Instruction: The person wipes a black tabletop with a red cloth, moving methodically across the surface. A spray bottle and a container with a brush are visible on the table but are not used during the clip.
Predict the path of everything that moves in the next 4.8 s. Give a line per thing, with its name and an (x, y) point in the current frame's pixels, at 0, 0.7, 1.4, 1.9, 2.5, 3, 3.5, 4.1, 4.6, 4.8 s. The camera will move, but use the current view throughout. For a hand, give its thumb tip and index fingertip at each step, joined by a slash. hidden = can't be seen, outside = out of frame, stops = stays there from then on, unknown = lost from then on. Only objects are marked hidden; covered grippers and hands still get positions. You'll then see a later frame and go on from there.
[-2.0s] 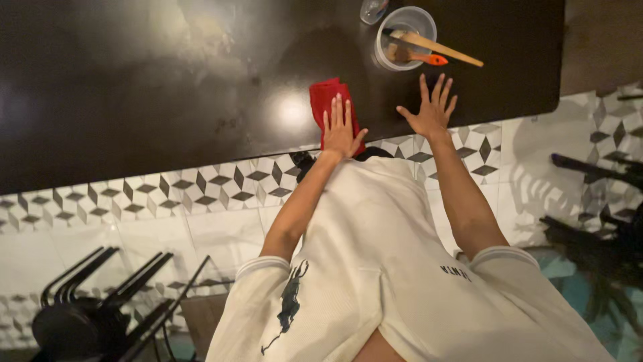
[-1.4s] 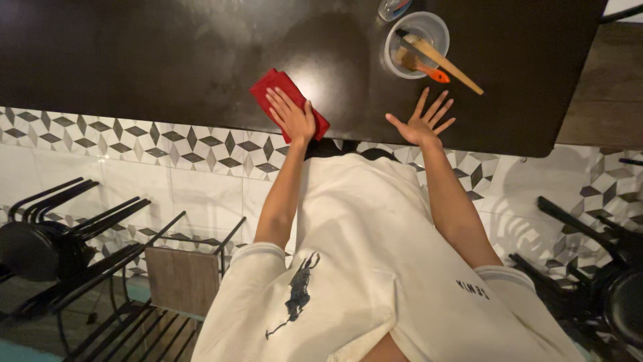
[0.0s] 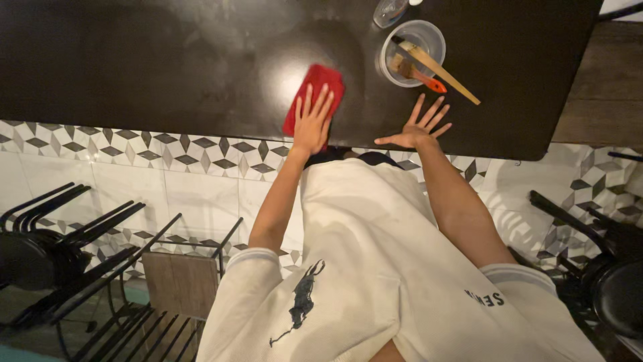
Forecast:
red cloth: (314, 103) (329, 71) (330, 63) (293, 60) (286, 69) (305, 102) (329, 74) (330, 82) (306, 69) (327, 90)
left hand: (328, 118)/(331, 93) (343, 80)/(346, 52) (348, 68)/(350, 43) (309, 57)/(300, 33) (302, 67)/(295, 43) (319, 114)/(321, 92) (347, 92)/(352, 68) (350, 94)/(352, 71) (330, 73)/(326, 50) (345, 100)/(347, 78)
right hand: (375, 142)/(426, 96) (379, 145)/(430, 96) (379, 138)/(430, 87) (383, 136)/(433, 85) (382, 137)/(434, 88) (384, 138)/(435, 90) (386, 135)/(437, 86) (389, 130)/(441, 76) stops

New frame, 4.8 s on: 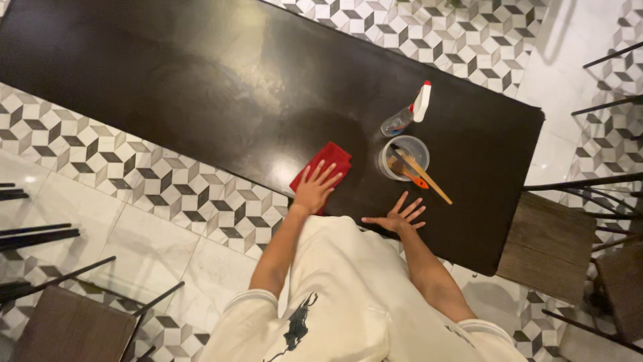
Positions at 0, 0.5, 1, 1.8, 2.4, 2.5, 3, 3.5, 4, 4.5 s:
red cloth: (320, 175) (326, 177) (324, 155) (340, 176) (338, 180) (328, 181) (336, 176) (353, 179) (345, 175) (347, 144)
left hand: (332, 188)/(340, 172) (337, 194)/(344, 177) (339, 167)/(342, 150) (349, 195)/(359, 179) (347, 194)/(356, 178) (334, 196)/(344, 180) (350, 187)/(353, 171) (288, 157)/(286, 140) (272, 139)/(266, 118) (267, 141)/(263, 118)
right hand: (362, 220)/(409, 193) (363, 222)/(410, 196) (365, 225)/(412, 200) (368, 228)/(416, 203) (369, 229)/(416, 204) (369, 228)/(416, 204) (372, 220)/(408, 200) (331, 174)/(359, 154) (322, 174)/(344, 158) (329, 147)/(341, 127)

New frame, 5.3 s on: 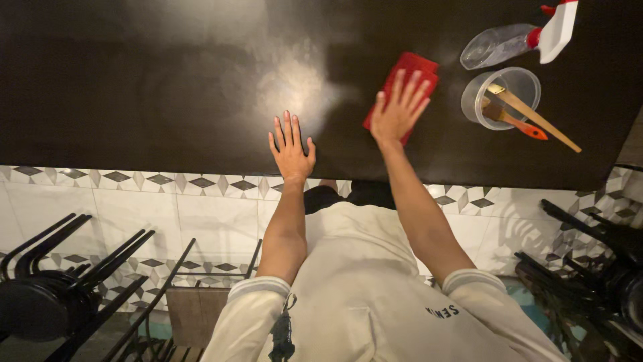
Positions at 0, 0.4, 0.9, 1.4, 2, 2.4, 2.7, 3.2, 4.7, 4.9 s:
red cloth: (403, 98) (405, 137) (377, 129) (395, 105) (389, 105) (389, 139) (414, 112) (398, 140) (410, 132) (401, 105)
right hand: (378, 94)/(400, 70) (387, 146)/(390, 121) (353, 142)/(353, 118) (369, 98)/(387, 75) (366, 121)/(361, 98) (364, 149)/(373, 124) (390, 114)/(407, 88) (379, 154)/(380, 129) (390, 137)/(404, 111) (376, 101)/(400, 81)

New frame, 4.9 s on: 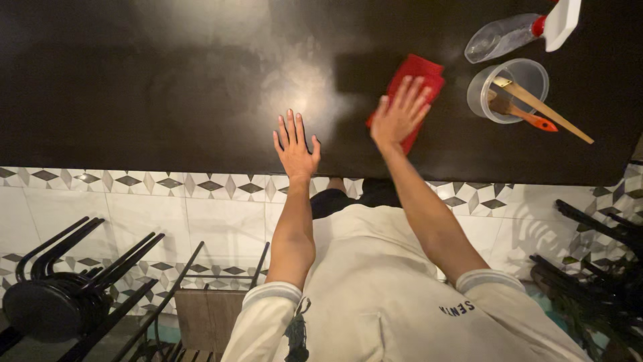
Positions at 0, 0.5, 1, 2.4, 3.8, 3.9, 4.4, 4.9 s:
red cloth: (407, 103) (422, 99) (377, 119) (409, 81) (365, 125) (385, 131) (362, 116) (373, 102)
right hand: (381, 99)/(405, 77) (396, 96)/(421, 71) (365, 137)/(356, 111) (390, 95)/(390, 68) (351, 147)/(343, 126) (374, 151)/(364, 129) (344, 139)/(341, 115) (351, 114)/(356, 89)

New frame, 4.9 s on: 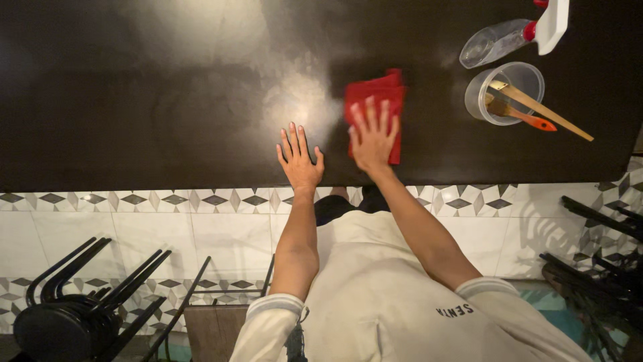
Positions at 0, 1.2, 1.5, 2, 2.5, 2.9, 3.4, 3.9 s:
red cloth: (375, 117) (397, 99) (381, 133) (354, 118) (398, 145) (421, 89) (416, 115) (370, 134)
right hand: (354, 129)/(357, 105) (368, 108)/(378, 83) (368, 157)/(360, 136) (347, 141)/(333, 122) (376, 159)/(380, 136) (394, 89)/(405, 64) (399, 132)/(396, 109) (355, 159)/(351, 136)

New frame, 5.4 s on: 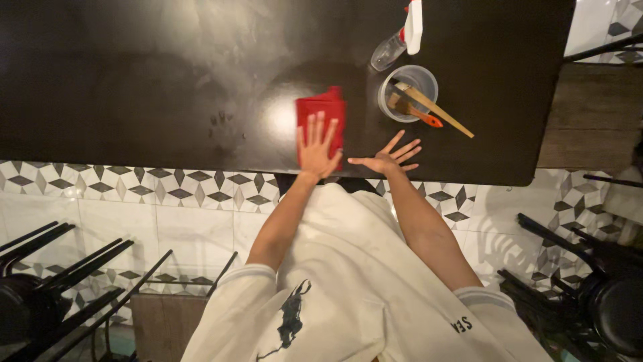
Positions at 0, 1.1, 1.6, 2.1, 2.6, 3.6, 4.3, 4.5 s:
red cloth: (320, 126) (276, 114) (311, 95) (320, 111) (290, 134) (276, 99) (264, 105) (309, 127)
left hand: (341, 148)/(333, 116) (297, 127)/(281, 104) (324, 111)/(320, 84) (336, 126)/(329, 101) (310, 143)/(297, 123) (293, 113)/(284, 90) (281, 114)/(267, 95) (328, 140)/(317, 118)

